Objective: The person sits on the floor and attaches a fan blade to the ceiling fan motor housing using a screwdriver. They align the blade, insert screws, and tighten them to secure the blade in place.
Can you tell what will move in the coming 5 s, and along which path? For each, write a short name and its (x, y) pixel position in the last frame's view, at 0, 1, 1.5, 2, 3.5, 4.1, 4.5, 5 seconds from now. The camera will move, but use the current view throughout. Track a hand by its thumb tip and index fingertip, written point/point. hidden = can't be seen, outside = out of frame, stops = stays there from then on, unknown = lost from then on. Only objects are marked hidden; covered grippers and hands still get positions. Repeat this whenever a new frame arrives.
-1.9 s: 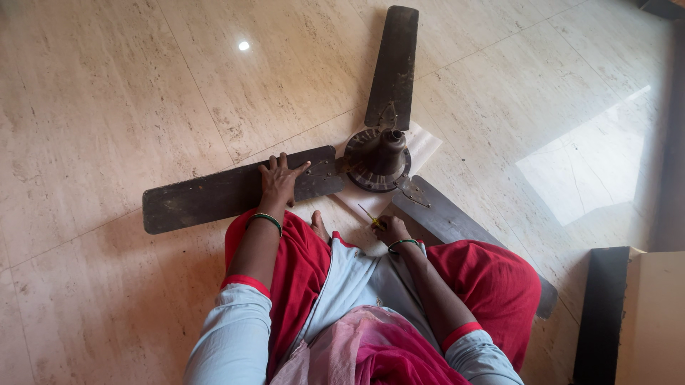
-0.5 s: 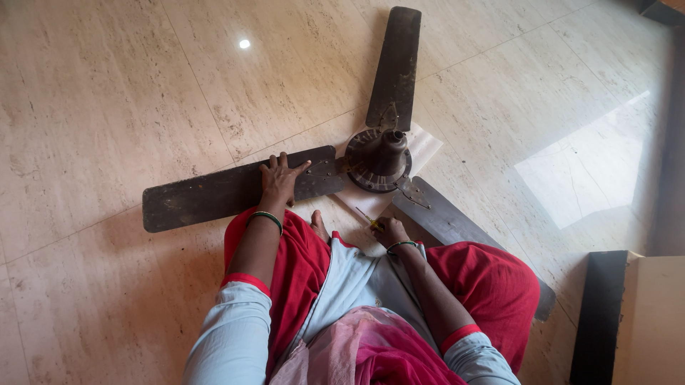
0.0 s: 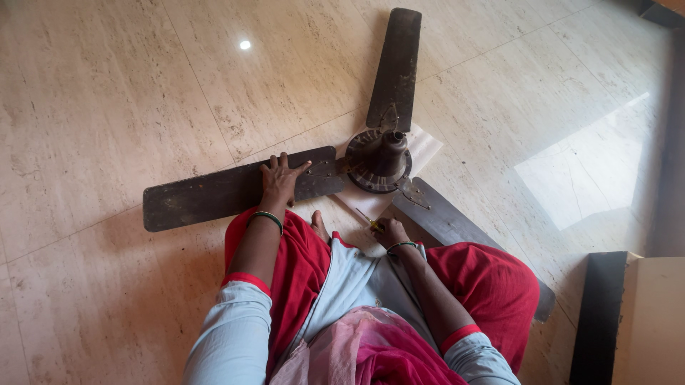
yellow-handled screwdriver: (372, 224) (372, 225) (373, 199) (362, 153) (351, 153) stops
left hand: (290, 206)/(309, 161) (289, 206)/(309, 161) (288, 205)/(309, 161) (291, 201)/(313, 162) (298, 185)/(320, 161) stops
right hand: (373, 233)/(374, 226) (373, 233)/(374, 226) (369, 210)/(370, 206) (360, 162)/(364, 152) (361, 161)/(359, 153) (361, 162)/(359, 155) stops

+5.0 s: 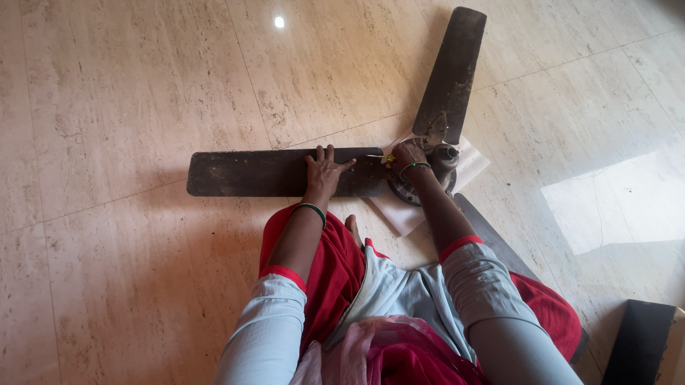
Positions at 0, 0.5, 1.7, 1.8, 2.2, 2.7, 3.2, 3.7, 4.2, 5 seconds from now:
yellow-handled screwdriver: (386, 158) (383, 158) (383, 159) (385, 157) (383, 162) (388, 150) (407, 159) (408, 158) (409, 152) (401, 151)
right hand: (394, 163)/(398, 160) (388, 167)/(395, 160) (384, 167)/(394, 159) (386, 165)/(393, 158) (384, 170)/(393, 164) (385, 160)/(394, 150) (410, 161)/(411, 155) (411, 155)/(415, 152) (408, 150)/(419, 144) (408, 144)/(413, 140)

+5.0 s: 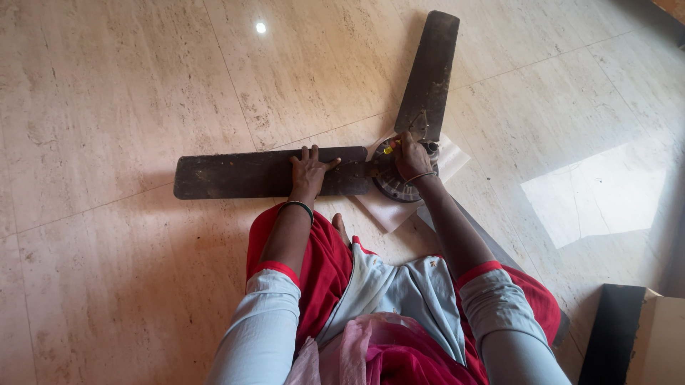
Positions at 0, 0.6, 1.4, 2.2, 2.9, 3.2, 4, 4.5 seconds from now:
yellow-handled screwdriver: (387, 151) (382, 193) (401, 156) (395, 151) (388, 152) (388, 153) (386, 150) (382, 151)
right hand: (393, 143)/(398, 140) (391, 188)/(390, 185) (412, 153)/(416, 141) (403, 146)/(404, 136) (395, 144)/(400, 137) (393, 146)/(397, 138) (389, 144)/(389, 138) (383, 141)/(383, 136)

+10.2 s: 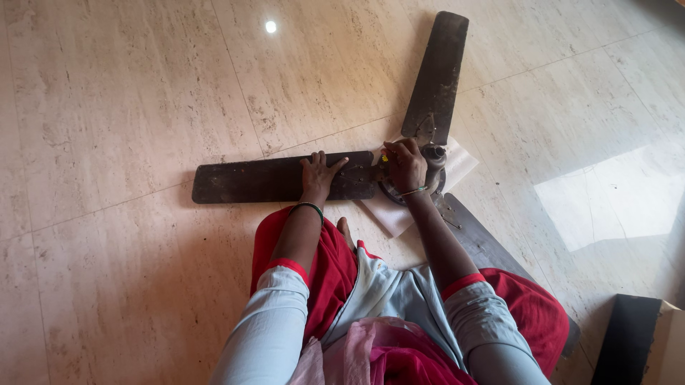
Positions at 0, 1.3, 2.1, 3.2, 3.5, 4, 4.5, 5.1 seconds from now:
left hand: (324, 186)/(346, 154) (323, 189)/(344, 157) (321, 189)/(343, 154) (320, 178)/(340, 153) (321, 176)/(340, 152) (322, 179)/(342, 152) (384, 180)/(377, 141) (381, 163)/(383, 153)

